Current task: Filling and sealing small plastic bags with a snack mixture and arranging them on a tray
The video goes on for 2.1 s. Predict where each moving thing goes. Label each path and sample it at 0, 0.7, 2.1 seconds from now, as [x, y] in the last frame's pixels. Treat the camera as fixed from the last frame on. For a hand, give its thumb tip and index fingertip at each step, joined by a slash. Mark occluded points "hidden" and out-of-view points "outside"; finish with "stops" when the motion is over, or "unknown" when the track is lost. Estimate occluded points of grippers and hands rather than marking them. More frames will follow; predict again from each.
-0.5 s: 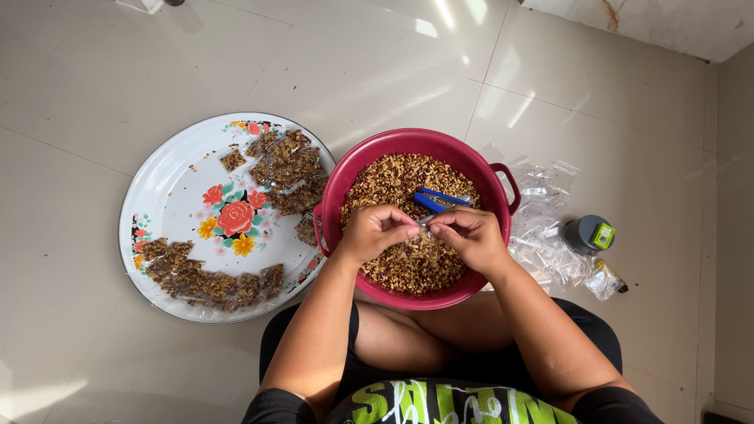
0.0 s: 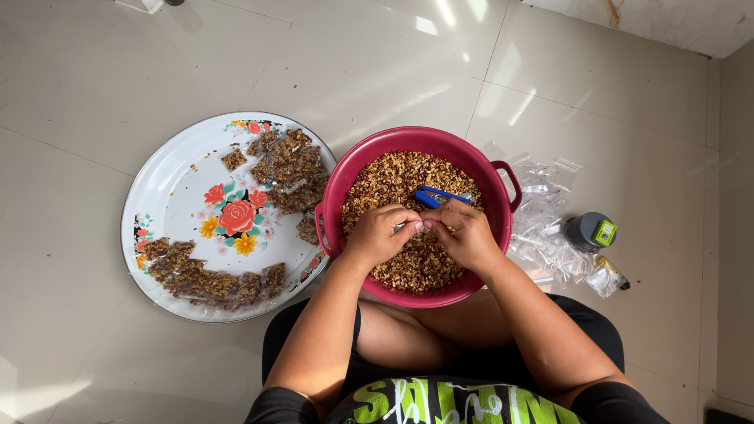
left hand: [418, 221]/[421, 219] [415, 221]/[417, 222] [400, 215]/[402, 211]
right hand: [426, 222]/[425, 219] [424, 224]/[423, 212] [451, 218]/[462, 199]

